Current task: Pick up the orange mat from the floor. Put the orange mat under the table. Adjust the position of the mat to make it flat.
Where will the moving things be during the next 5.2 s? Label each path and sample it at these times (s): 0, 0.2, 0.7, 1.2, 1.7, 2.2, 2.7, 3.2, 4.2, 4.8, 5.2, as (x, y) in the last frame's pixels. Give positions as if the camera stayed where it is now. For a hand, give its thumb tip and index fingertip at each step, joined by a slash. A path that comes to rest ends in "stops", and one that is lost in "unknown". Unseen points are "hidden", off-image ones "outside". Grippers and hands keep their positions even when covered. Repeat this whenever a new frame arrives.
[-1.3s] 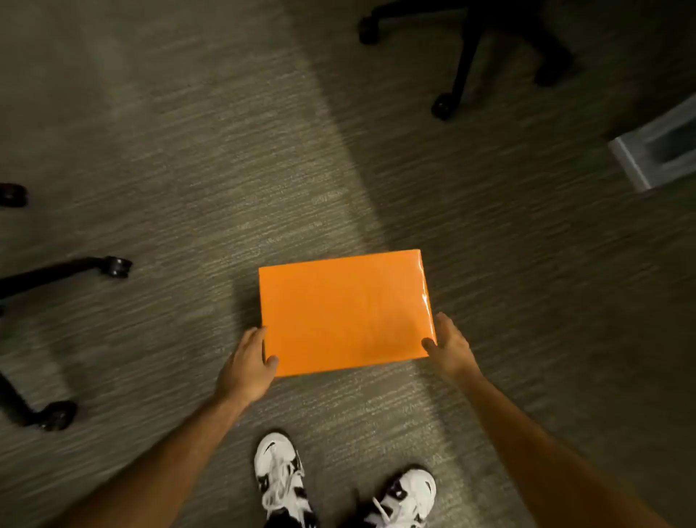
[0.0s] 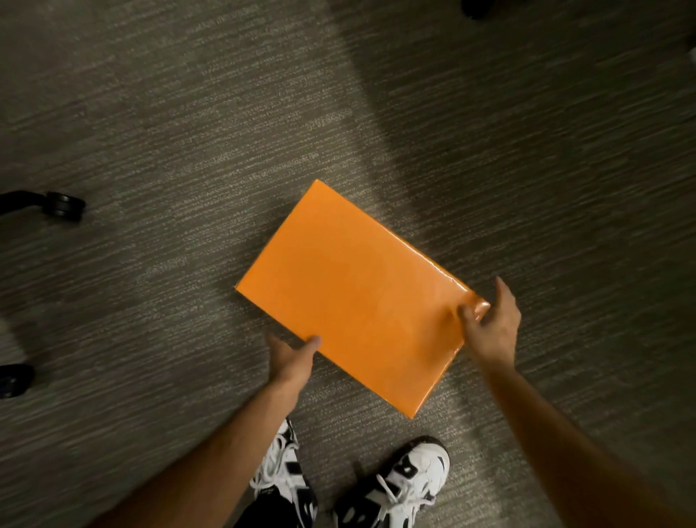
glossy orange box-shaped mat: (362, 296) (357, 296) (394, 294) (654, 207) (689, 230) outside outside outside outside outside outside
left hand: (321, 338)/(279, 336) (344, 355)/(334, 356) (346, 336)/(340, 321) (546, 216)/(520, 176) (628, 205)/(631, 177) (691, 184)/outside (666, 233)/outside outside outside outside outside
right hand: (458, 308)/(491, 282) (431, 287)/(445, 266) (468, 342)/(477, 308) (658, 348)/(665, 327) (672, 321)/(686, 306) outside (680, 252)/outside outside outside outside outside

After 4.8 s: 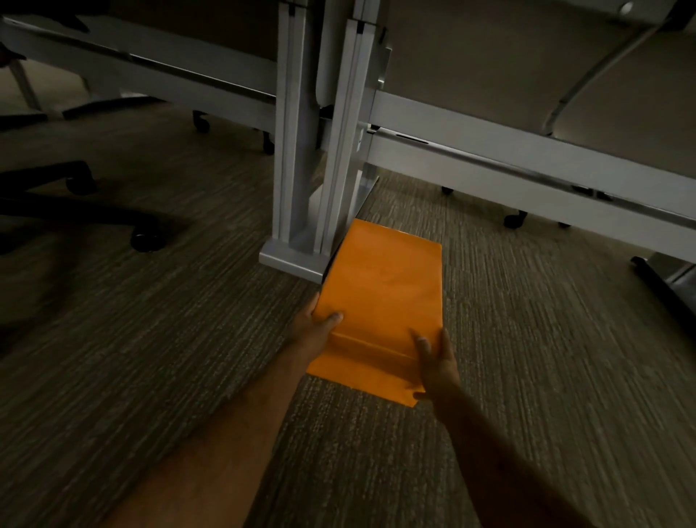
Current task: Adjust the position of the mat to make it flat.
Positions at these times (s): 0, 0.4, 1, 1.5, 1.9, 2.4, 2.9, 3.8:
glossy orange box-shaped mat: (383, 300) (381, 301) (370, 282) (372, 281) (370, 291) (370, 293) (374, 295) (376, 289)
left hand: (343, 315)/(320, 294) (340, 310)/(328, 293) (326, 289)/(311, 278) (326, 286)/(312, 275) (327, 296)/(307, 287) (325, 301)/(306, 293) (325, 313)/(316, 291) (341, 373)/(343, 323)

